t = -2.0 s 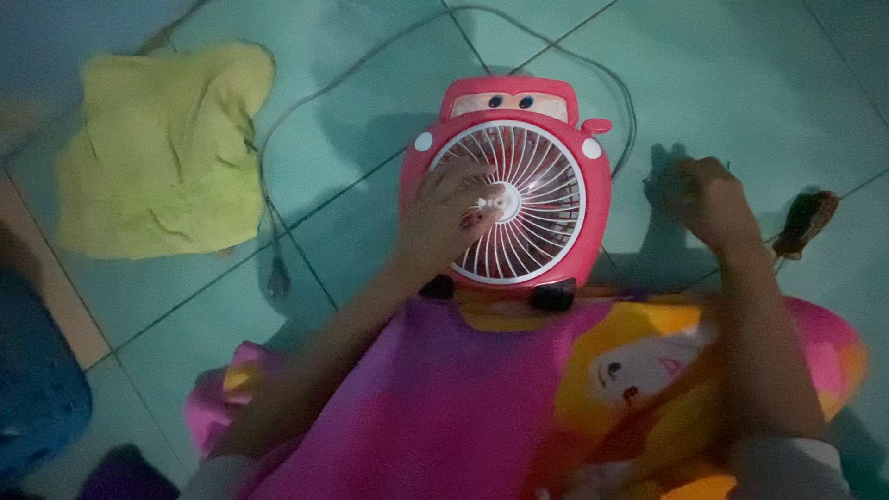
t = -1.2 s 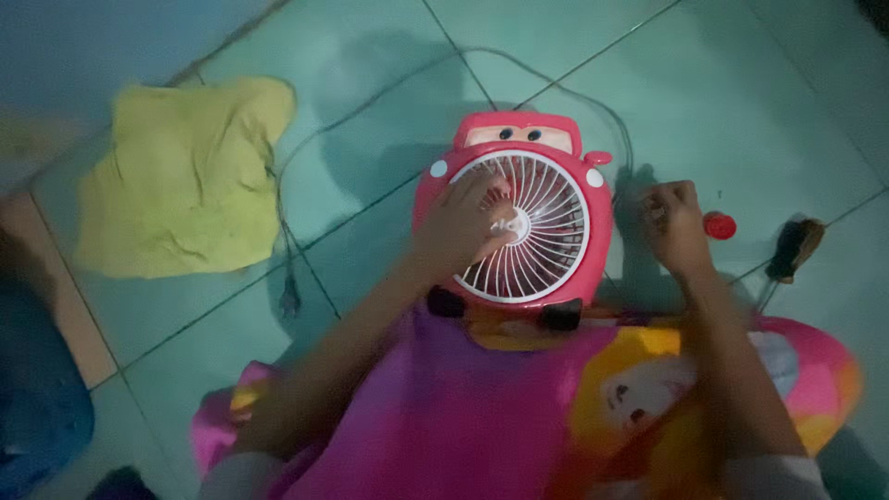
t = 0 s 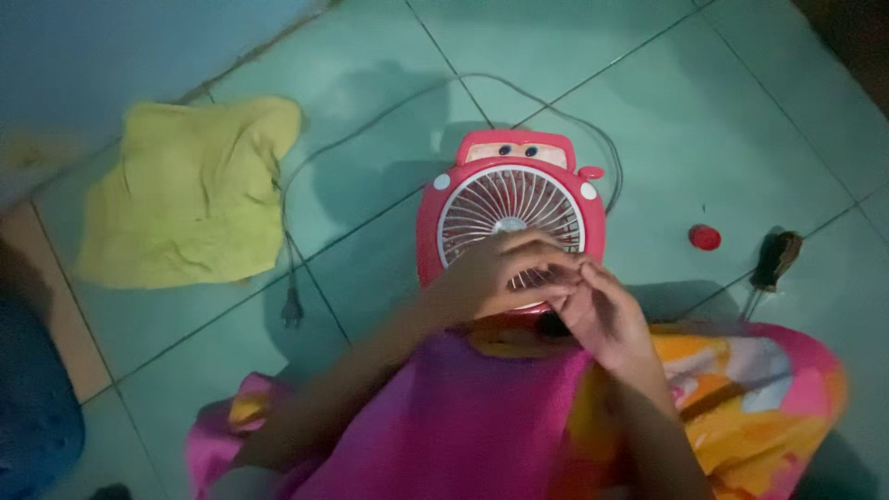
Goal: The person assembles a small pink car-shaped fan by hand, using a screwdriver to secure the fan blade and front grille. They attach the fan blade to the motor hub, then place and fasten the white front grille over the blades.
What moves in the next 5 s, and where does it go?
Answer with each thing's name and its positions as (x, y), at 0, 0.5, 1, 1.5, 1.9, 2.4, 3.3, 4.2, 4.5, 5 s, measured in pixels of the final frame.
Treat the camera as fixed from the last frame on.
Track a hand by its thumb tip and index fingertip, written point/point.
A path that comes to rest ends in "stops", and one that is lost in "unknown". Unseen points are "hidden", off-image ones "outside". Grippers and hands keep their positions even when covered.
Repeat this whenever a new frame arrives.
black and orange screwdriver: (771, 267) (771, 267) (771, 267) (823, 219) (644, 240) (632, 242) (632, 244) (637, 246) (636, 247) (611, 220)
left hand: (562, 297)/(574, 258) (556, 289)/(563, 274) (495, 246)/(490, 239) (482, 244)/(483, 234) (506, 258)/(508, 250) (517, 263)/(525, 255) (515, 263)/(522, 256) (522, 266)/(522, 251) (520, 273)/(513, 229) (506, 253)/(501, 227)
right hand: (589, 265)/(573, 259) (572, 278)/(558, 269) (784, 242)/(812, 250) (783, 238)/(793, 238) (648, 244)/(638, 228) (633, 237)/(619, 234) (632, 245)/(629, 239) (636, 256)/(633, 244) (648, 254)/(636, 241) (650, 210)/(641, 214)

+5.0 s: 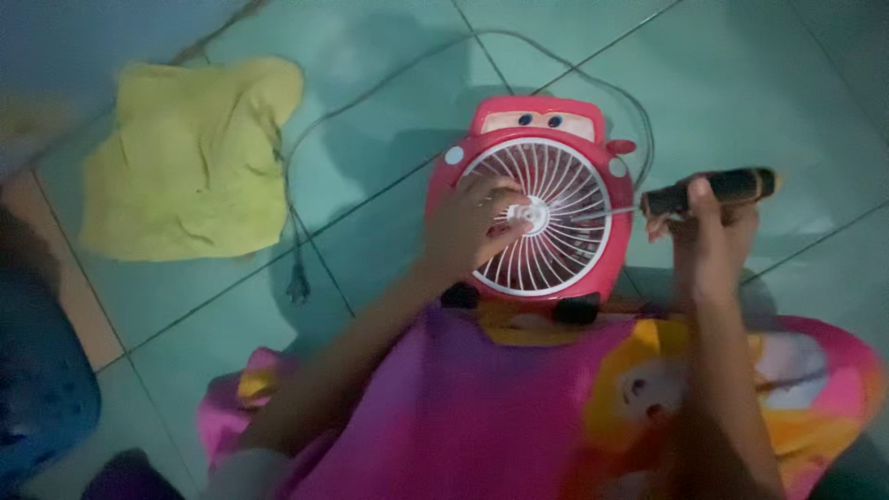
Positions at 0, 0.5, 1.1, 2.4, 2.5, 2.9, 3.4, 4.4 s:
black and orange screwdriver: (686, 199) (633, 138) (581, 147) (564, 192) (566, 191) (571, 188) (575, 187) (532, 175)
pink car-shaped fan: (529, 208) (525, 203) (521, 200) (513, 199) stops
small metal screw: (567, 218) (531, 210) (522, 206) (511, 207) (511, 208) (509, 206) (510, 206) hidden
left hand: (529, 230)/(524, 201) (529, 227)/(521, 201) (529, 225)/(518, 204) (525, 223)/(513, 202) (525, 225)/(513, 202) (522, 222)/(512, 201) (523, 221)/(513, 200) (525, 218)/(505, 164)
right hand: (694, 185)/(682, 190) (596, 140)/(620, 146) (544, 164)/(582, 148) (526, 186)/(546, 168) (525, 196)/(541, 170) (527, 186)/(542, 167) (532, 177)/(550, 168) (523, 190)/(568, 133)

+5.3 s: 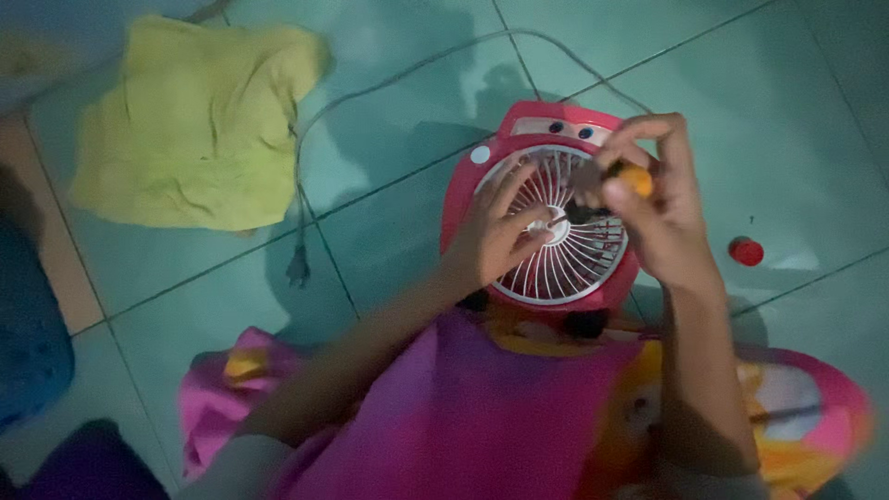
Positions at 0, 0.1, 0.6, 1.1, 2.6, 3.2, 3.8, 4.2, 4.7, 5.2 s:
black and orange screwdriver: (611, 192) (603, 187) (602, 192) (587, 188) (605, 203) (599, 202) (603, 207) (603, 191) (619, 205) (577, 216)
right hand: (601, 184)/(616, 145) (634, 180)/(598, 152) (566, 175)/(613, 157) (597, 194)/(597, 157) (590, 210)/(633, 174) (630, 205)/(593, 182) (564, 192)/(623, 162) (616, 193)/(624, 171) (576, 197)/(652, 183) (585, 225)/(599, 206)

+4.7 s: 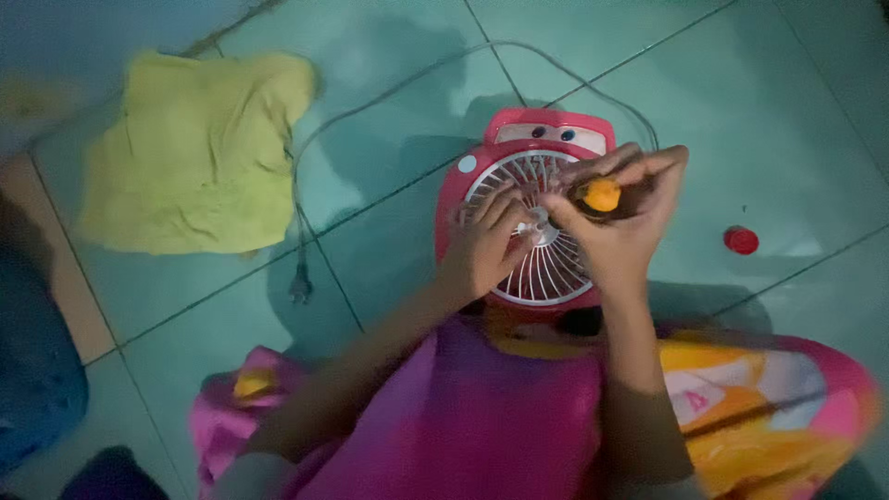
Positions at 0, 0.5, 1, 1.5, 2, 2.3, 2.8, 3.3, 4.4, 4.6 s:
black and orange screwdriver: (590, 199) (550, 212) (556, 221) (547, 211) (536, 209) (546, 212) (565, 216) (557, 208) (568, 216) (563, 213)
left hand: (536, 241)/(525, 211) (535, 238)/(530, 210) (528, 240)/(523, 212) (529, 238)/(526, 213) (528, 236)/(524, 211) (530, 237)/(525, 213) (472, 165)/(446, 118) (464, 186)/(466, 155) (463, 219)/(414, 165) (460, 212)/(411, 165)
right hand: (549, 194)/(620, 176) (558, 220)/(571, 201) (605, 221)/(546, 179) (551, 226)/(582, 198) (541, 223)/(543, 209) (533, 208)/(571, 187) (604, 210)/(572, 165) (574, 222)/(576, 181) (566, 216)/(608, 205) (549, 195)/(617, 207)

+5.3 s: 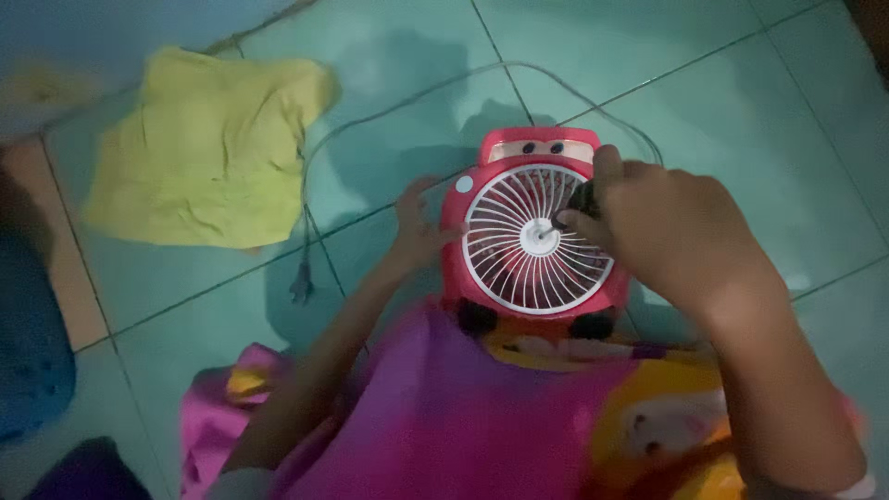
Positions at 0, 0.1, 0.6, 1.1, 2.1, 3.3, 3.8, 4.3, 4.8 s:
black and orange screwdriver: (578, 206) (586, 208) (568, 217) (574, 211) (566, 207) (577, 225) (599, 234) (575, 236) (587, 223)
left hand: (467, 228)/(431, 175) (460, 228)/(446, 193) (465, 228)/(411, 174) (464, 225)/(425, 175) (468, 234)/(443, 199) (469, 239)/(447, 213) (467, 235)/(446, 207) stops
right hand: (565, 215)/(616, 188) (567, 216)/(636, 211) (579, 233)/(609, 177) (576, 242)/(585, 190) (585, 192)/(558, 188) (547, 222)/(569, 190) (657, 221)/(598, 239) (560, 242)/(614, 216) (616, 228)/(592, 204)

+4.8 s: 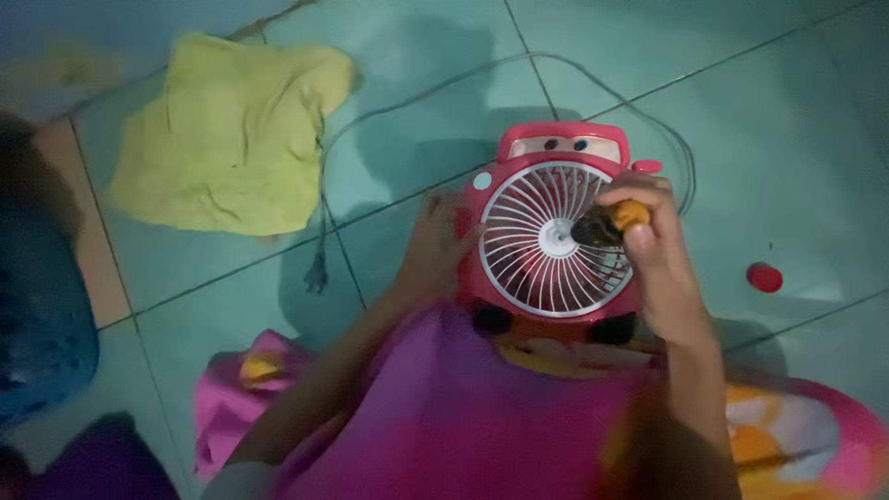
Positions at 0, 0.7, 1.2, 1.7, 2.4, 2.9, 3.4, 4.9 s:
black and orange screwdriver: (607, 225) (591, 258) (604, 223) (614, 224) (599, 250) (612, 222) (617, 231) (609, 236)
left hand: (483, 230)/(467, 201) (482, 233)/(441, 194) (482, 230)/(452, 198) (481, 230)/(458, 202) (483, 234)/(461, 198) (493, 236)/(478, 192) (550, 286)/(553, 219) (545, 281)/(543, 219)
right hand: (637, 231)/(613, 206) (572, 264)/(611, 237) (624, 219)/(598, 203) (604, 229)/(624, 193) (577, 258)/(633, 232) (630, 235)/(613, 199) (591, 211)/(642, 191) (647, 250)/(606, 207)

